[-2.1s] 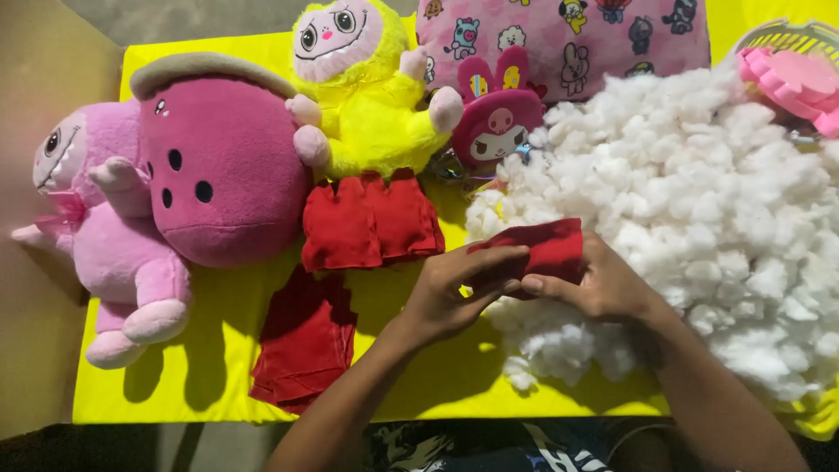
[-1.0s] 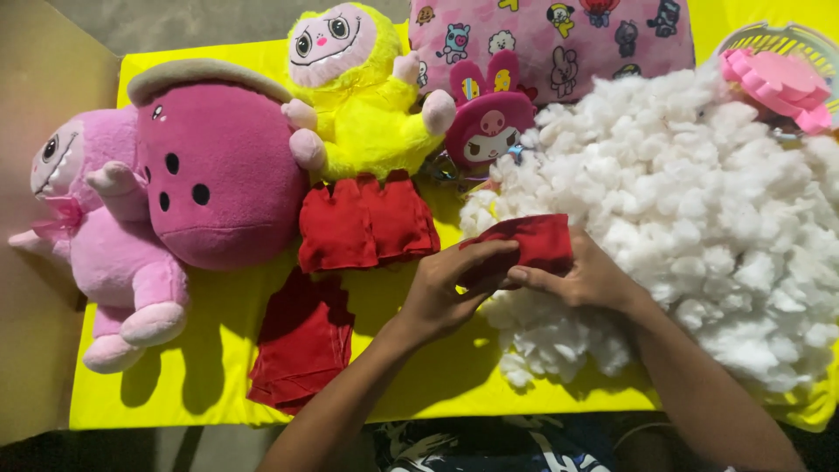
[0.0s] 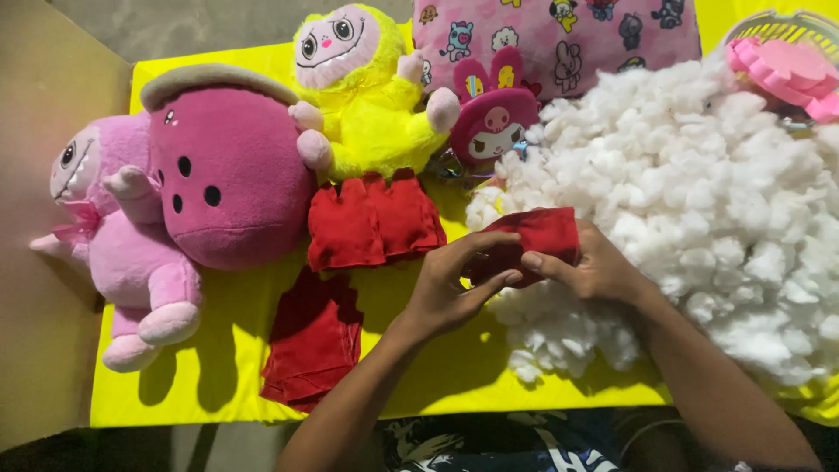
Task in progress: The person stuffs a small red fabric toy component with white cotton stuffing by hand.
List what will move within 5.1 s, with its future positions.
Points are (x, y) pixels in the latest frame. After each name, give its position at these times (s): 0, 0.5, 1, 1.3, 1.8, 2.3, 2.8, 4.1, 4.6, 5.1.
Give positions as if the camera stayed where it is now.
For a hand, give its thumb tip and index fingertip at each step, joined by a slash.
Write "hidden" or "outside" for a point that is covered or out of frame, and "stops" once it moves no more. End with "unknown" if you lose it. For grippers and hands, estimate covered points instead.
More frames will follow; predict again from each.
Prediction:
small red fabric pouch: (531, 243) (517, 250) (509, 274) (519, 272) (508, 275) (517, 281) (519, 282) (513, 284) (511, 276) (504, 270)
white cotton tuft: hidden hidden hidden hidden hidden hidden (510, 230) (521, 245) (541, 229) (522, 252)
left hand: (517, 273)/(519, 232) (519, 276)/(511, 218) (506, 268)/(493, 282) (506, 278)/(500, 261) (500, 262)/(495, 257) (509, 268)/(505, 266) (510, 271)/(509, 261) (506, 274)/(509, 268) (505, 266)/(506, 251) (493, 263)/(499, 257)
right hand: (532, 264)/(516, 249) (545, 256)/(542, 259) (529, 252)/(514, 221) (514, 273)/(505, 249) (507, 254)/(503, 230) (503, 244)/(504, 228) (525, 232)/(518, 219) (522, 255)/(504, 241) (545, 233)/(550, 218) (529, 250)/(525, 237)

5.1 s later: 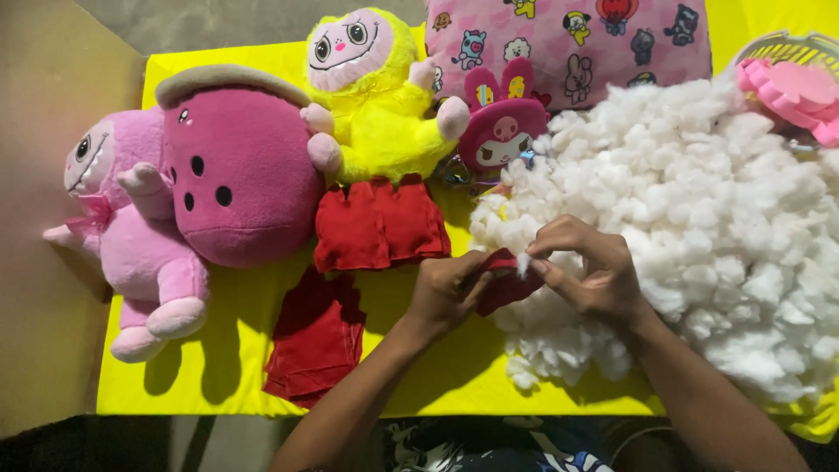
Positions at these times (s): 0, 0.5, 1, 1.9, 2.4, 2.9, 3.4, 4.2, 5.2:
small red fabric pouch: (506, 281) (507, 275) (504, 275) (518, 263) (519, 264) (515, 264) (516, 268) (512, 266) (522, 278)
left hand: (496, 273)/(501, 268) (509, 279)/(515, 257) (507, 278)/(507, 257) (510, 276)/(512, 244) (502, 266)/(508, 242) (505, 272)/(511, 250) (505, 280)/(506, 250) (500, 273)/(507, 229) (514, 302)/(531, 254)
right hand: (532, 262)/(528, 250) (514, 291)/(513, 273) (534, 279)/(516, 263) (516, 276)/(520, 262) (529, 270)/(540, 271) (527, 268)/(541, 270) (520, 283)/(509, 278) (529, 268)/(516, 260) (518, 294)/(501, 264)

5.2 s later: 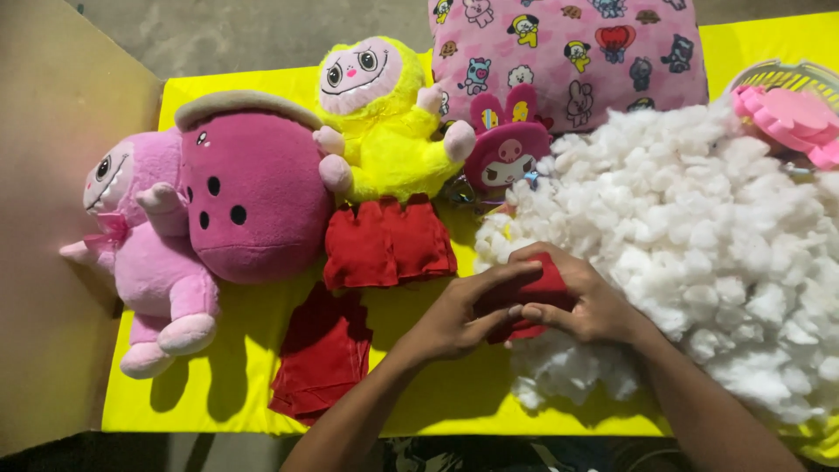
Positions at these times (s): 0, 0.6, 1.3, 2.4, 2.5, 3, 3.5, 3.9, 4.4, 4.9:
small red fabric pouch: (528, 294) (531, 299) (513, 281) (505, 282) (502, 280) (506, 289) (510, 297) (511, 301) (511, 290) (505, 285)
white cotton tuft: hidden hidden hidden (536, 249) (548, 249) (520, 260) (524, 262) (522, 270) (566, 250) (545, 274)
left hand: (521, 317)/(537, 270) (515, 323)/(539, 277) (508, 305)/(503, 232) (505, 295)/(503, 263) (507, 299)/(505, 262) (504, 299)/(511, 273) (494, 307)/(514, 283) (493, 309)/(512, 288) (501, 298)/(512, 283) (502, 295)/(515, 275)
right hand: (524, 309)/(507, 280) (516, 321)/(501, 270) (534, 289)/(523, 242) (559, 245)/(537, 237) (565, 241)/(553, 228) (539, 270)/(530, 254) (536, 262)/(531, 250) (537, 292)/(516, 258) (561, 252)/(554, 238) (545, 274)/(545, 264)

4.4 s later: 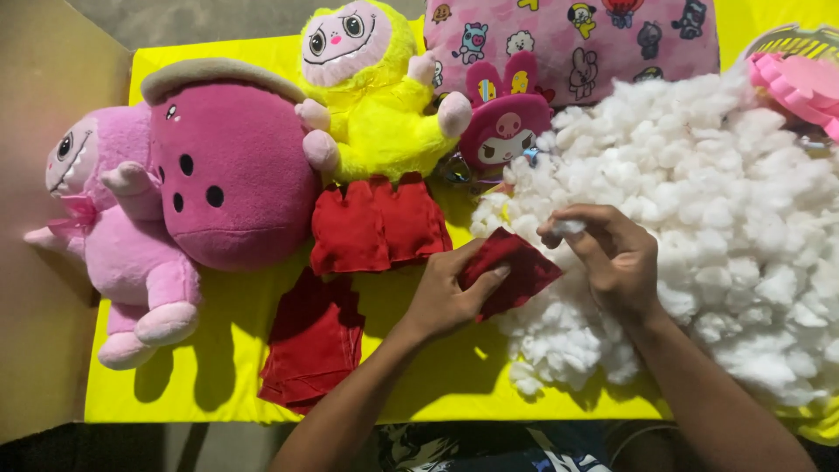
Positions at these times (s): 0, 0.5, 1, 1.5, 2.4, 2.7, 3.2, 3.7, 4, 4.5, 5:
small red fabric pouch: (510, 271) (504, 267) (507, 273) (509, 275) (517, 265) (522, 269) (518, 257) (528, 253) stops
white cotton tuft: (569, 228) (547, 254) (534, 253) hidden hidden hidden hidden hidden hidden hidden hidden
left hand: (500, 280)/(511, 264) (501, 277)/(515, 256) (502, 285)/(518, 253) (511, 289)/(522, 261) (504, 265)/(510, 247) (497, 260)/(513, 246) (495, 262)/(506, 232) (518, 291)/(517, 231) (517, 294)/(520, 237) (521, 291)/(522, 237) (508, 280)/(515, 236)
right hand: (564, 230)/(556, 216) (547, 255)/(547, 244) (541, 256)/(535, 249) (517, 294)/(500, 287) (528, 269)/(525, 265) (520, 281)/(517, 267) (528, 269)/(529, 266) (519, 271)/(532, 271) (520, 274)/(529, 278) (521, 274)/(523, 268) (518, 267)/(514, 262)

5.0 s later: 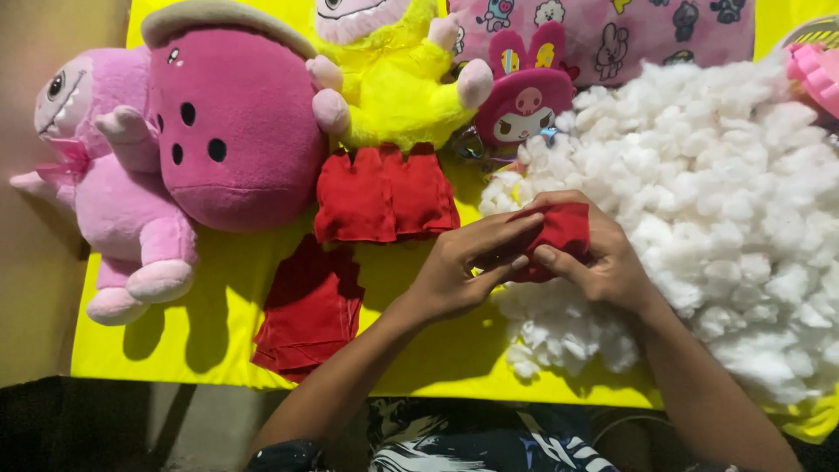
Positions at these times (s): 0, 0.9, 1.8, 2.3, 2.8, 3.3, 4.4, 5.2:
small red fabric pouch: (548, 237) (544, 243) (502, 229) (524, 259) (525, 255) (522, 258) (521, 250) (549, 240)
white cotton tuft: hidden hidden hidden (571, 235) (571, 232) (549, 243) hidden hidden
left hand: (527, 260)/(539, 215) (536, 271)/(535, 213) (500, 240)/(478, 193) (536, 275)/(520, 217) (536, 271)/(524, 225) (519, 276)/(528, 233) (535, 280)/(545, 229) (540, 270)/(554, 226)
right hand: (537, 248)/(532, 242) (541, 251)/(543, 240) (523, 268)/(531, 256) (552, 230)/(548, 216) (573, 239)/(586, 214) (549, 245)/(558, 236) (544, 251)/(541, 257) (550, 259)/(543, 264)

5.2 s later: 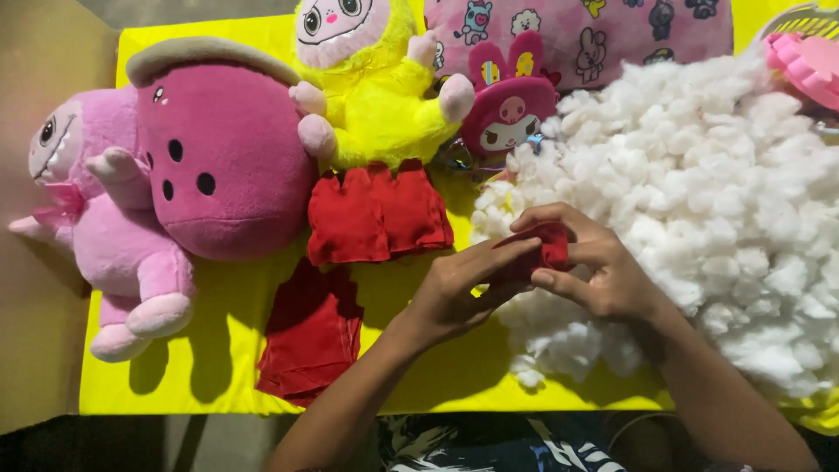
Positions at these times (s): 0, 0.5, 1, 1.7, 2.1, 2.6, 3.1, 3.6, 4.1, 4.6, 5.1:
left hand: (526, 284)/(535, 241) (524, 290)/(531, 236) (525, 293)/(525, 233) (522, 291)/(525, 232) (519, 288)/(529, 234) (518, 285)/(535, 234) (522, 282)/(522, 228) (521, 282)/(525, 228) (522, 281)/(525, 228) (523, 279)/(526, 225) (527, 277)/(523, 216)
right hand: (535, 272)/(530, 276) (534, 277)/(534, 280) (529, 277)/(537, 282) (527, 273)/(531, 274) (522, 289)/(553, 297) (525, 288)/(539, 291) (535, 278)/(534, 281) (529, 293)/(520, 277) (536, 279)/(531, 274) (525, 270)/(531, 275) (532, 261)/(517, 241)

